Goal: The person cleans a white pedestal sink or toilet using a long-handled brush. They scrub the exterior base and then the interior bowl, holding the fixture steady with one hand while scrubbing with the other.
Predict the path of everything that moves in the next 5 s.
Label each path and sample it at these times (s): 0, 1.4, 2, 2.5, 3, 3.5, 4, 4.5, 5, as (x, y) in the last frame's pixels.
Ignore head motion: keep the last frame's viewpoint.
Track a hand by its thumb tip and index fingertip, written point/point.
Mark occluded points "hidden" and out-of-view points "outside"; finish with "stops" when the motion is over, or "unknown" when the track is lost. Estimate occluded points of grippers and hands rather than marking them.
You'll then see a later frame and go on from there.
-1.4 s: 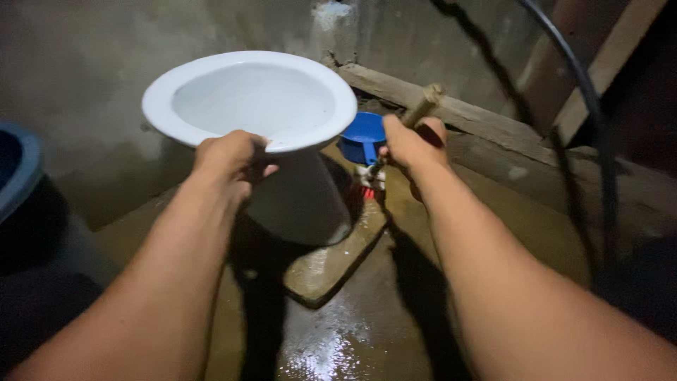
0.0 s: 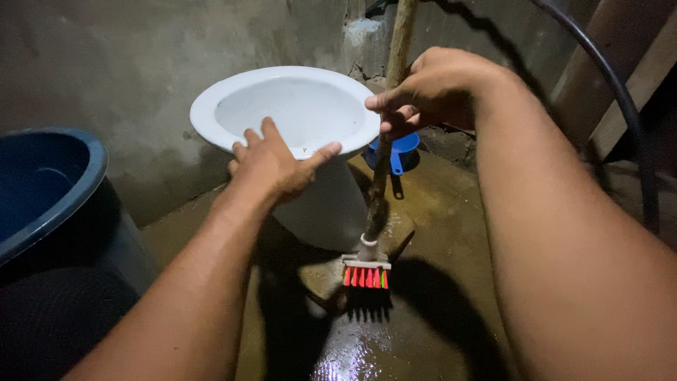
long wooden-handled scrub brush: (388, 132) (255, 194) (187, 179) (161, 171) (228, 202) (201, 180) (243, 164) (246, 148) (257, 180)
left hand: (337, 153)/(266, 126) (269, 189)/(272, 209) (181, 141)/(183, 166) (136, 142)/(131, 156) (211, 173)/(213, 185) (176, 146)/(180, 161) (223, 142)/(219, 140) (241, 116)/(232, 113) (280, 194)/(270, 190)
right hand: (373, 101)/(390, 114) (365, 118)/(376, 121) (366, 111)/(379, 121) (367, 112)/(378, 120) (366, 117)/(375, 125) (365, 120)/(371, 124) (361, 117)/(369, 124) (350, 124)/(352, 113) (348, 124)/(351, 115)

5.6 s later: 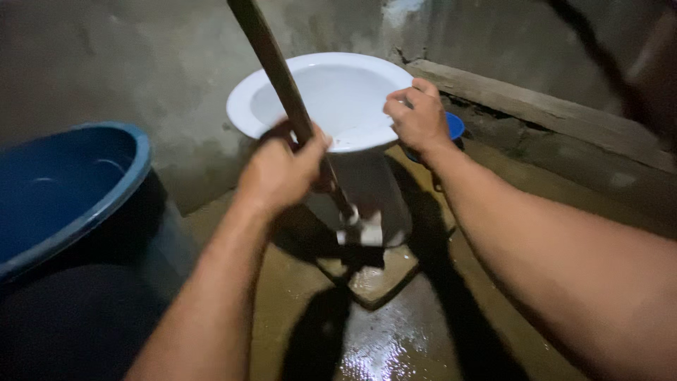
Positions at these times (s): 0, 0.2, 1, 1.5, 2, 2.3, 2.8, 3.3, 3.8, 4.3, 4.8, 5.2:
long wooden-handled scrub brush: (307, 138) (304, 126) (321, 141) (306, 130) (304, 131) (296, 134) (291, 113) (318, 120) (334, 152) (314, 144) (247, 129) (238, 133)
left hand: (327, 137)/(311, 131) (305, 102)/(304, 114) (339, 140)/(330, 144) (311, 98)/(307, 109) (298, 100)/(293, 96) (308, 115)/(307, 112) (272, 59)/(281, 94) (309, 77)/(318, 111) (345, 124)/(346, 152) (327, 128)/(330, 150) (234, 99)/(238, 113) (235, 116)/(232, 128)
right hand: (389, 106)/(389, 103) (388, 105)/(390, 101) (387, 106)/(388, 103) (384, 102)/(389, 97) (377, 117)/(392, 88) (403, 137)/(403, 91) (401, 139)/(421, 82) (398, 137)/(418, 79) (396, 135)/(414, 79) (401, 136)/(411, 81) (381, 136)/(385, 64) (355, 151)/(337, 97)

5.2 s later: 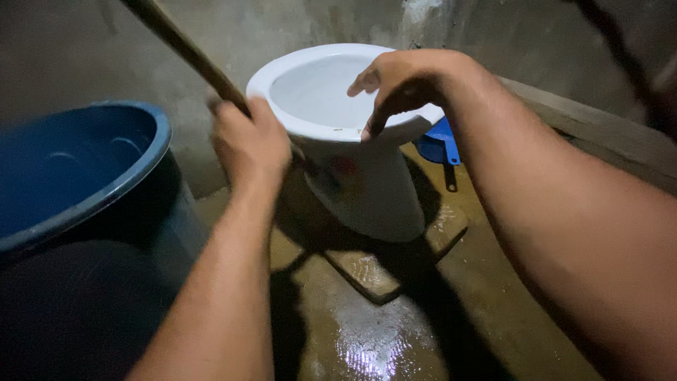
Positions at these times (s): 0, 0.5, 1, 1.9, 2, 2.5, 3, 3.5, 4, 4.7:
long wooden-handled scrub brush: (256, 119) (253, 121) (228, 141) (234, 141) (236, 131) (233, 142) (240, 165) (237, 137) (206, 120) (167, 125)
left hand: (254, 102)/(250, 114) (239, 91)/(228, 102) (230, 126)/(235, 142) (236, 128)/(232, 136) (217, 112)/(211, 120) (221, 124)/(219, 136) (249, 141)/(244, 159) (238, 116)/(252, 138) (128, 54)/(142, 74) (69, 64)/(115, 101)
right hand: (373, 144)/(357, 88) (350, 139)/(346, 115) (346, 140)/(368, 122) (351, 142)/(337, 124) (344, 145)/(317, 128) (330, 141)/(316, 127) (331, 155)/(315, 125) (329, 154)/(314, 124) (328, 123)/(317, 120) (335, 119)/(326, 118)

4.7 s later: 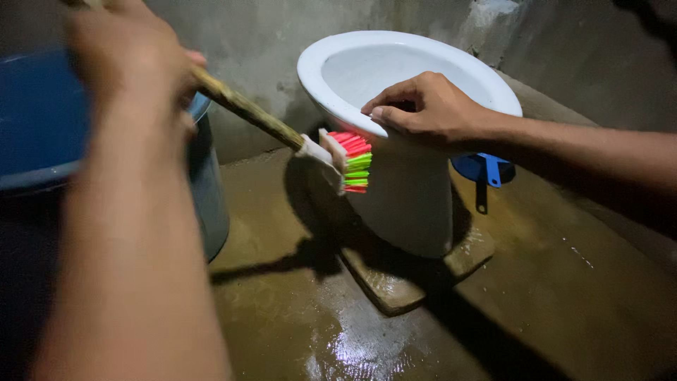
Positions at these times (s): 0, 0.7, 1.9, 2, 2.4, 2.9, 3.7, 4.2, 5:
long wooden-handled scrub brush: (203, 83) (254, 121) (253, 153) (259, 151) (279, 148) (270, 131) (262, 134) (259, 121) (296, 127)
left hand: outside/(154, 45) (268, 117)/(273, 133) (288, 159)/(266, 166) (291, 159)/(272, 163) (305, 155)/(284, 141) (293, 133)/(276, 135) (283, 135)/(266, 131) (282, 120)/(284, 132) (317, 122)/(314, 139)
right hand: (380, 115)/(369, 112) (377, 118)/(370, 113) (370, 143)/(368, 116) stops

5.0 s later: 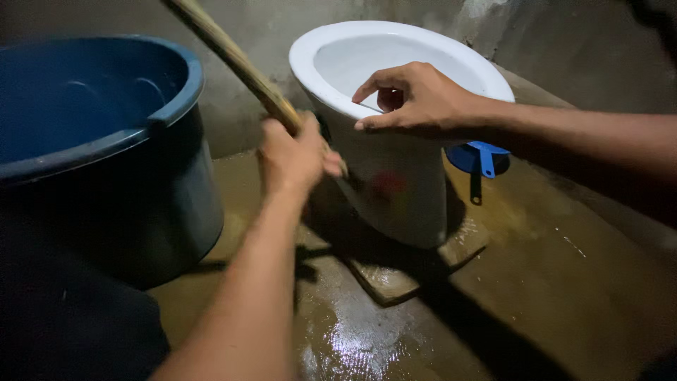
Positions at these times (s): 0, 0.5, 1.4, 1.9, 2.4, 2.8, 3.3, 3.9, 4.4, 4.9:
long wooden-handled scrub brush: (290, 119) (325, 145) (323, 126) (298, 142) (238, 129) (262, 112) (266, 138) (277, 142) (286, 164) (262, 160)
left hand: (311, 113)/(308, 131) (347, 145)/(345, 161) (346, 127)/(339, 140) (316, 142)/(309, 152) (259, 120)/(262, 129) (283, 103)/(284, 118) (287, 141)/(278, 152) (299, 145)/(297, 140) (317, 161)/(313, 156) (288, 142)/(302, 153)

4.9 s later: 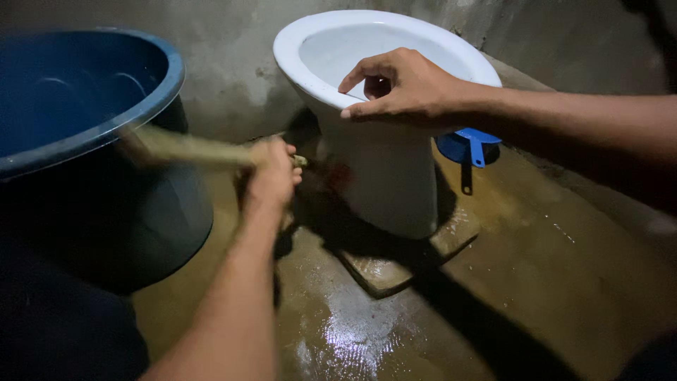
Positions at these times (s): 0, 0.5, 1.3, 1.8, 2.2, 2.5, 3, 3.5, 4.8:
long wooden-handled scrub brush: (252, 157) (249, 151) (253, 172) (250, 158) (251, 170) (258, 165) (272, 182) (260, 165) outside
left hand: (279, 138)/(293, 149) (273, 142)/(290, 159) (282, 150)/(291, 157) (277, 143)/(292, 157) (274, 144)/(288, 153) (286, 142)/(292, 148) (288, 142)/(296, 152) (273, 132)/(291, 151) outside
right hand: (351, 118)/(350, 95) (352, 116)/(350, 93) (353, 117)/(351, 94) (353, 118)/(351, 93) (353, 117)/(351, 91) (352, 116)/(350, 93) (351, 117)/(349, 93) (351, 118)/(351, 92) (471, 50)/(481, 56)

